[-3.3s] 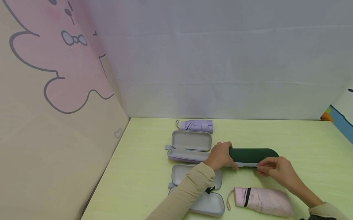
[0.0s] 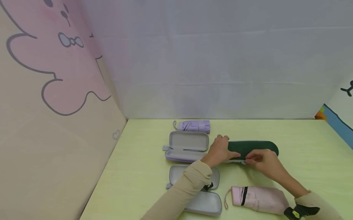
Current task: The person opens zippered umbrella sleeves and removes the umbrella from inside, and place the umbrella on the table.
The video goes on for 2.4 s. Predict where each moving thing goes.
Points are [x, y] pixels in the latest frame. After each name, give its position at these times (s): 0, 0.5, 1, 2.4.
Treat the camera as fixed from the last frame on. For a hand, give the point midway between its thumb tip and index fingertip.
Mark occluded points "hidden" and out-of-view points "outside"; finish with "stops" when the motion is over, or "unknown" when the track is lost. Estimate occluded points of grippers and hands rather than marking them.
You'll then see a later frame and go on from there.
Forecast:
dark green zippered umbrella case: [249, 152] [253, 169] [255, 172] [252, 168]
left hand: [234, 148] [235, 157] [236, 160] [233, 158]
right hand: [244, 160] [260, 147] [267, 158] [262, 152]

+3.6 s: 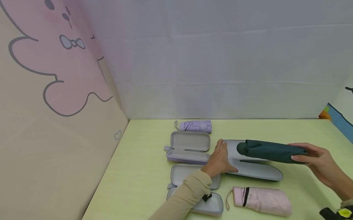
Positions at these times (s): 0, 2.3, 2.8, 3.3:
dark green folded umbrella: [272, 152] hidden [304, 161] [304, 161]

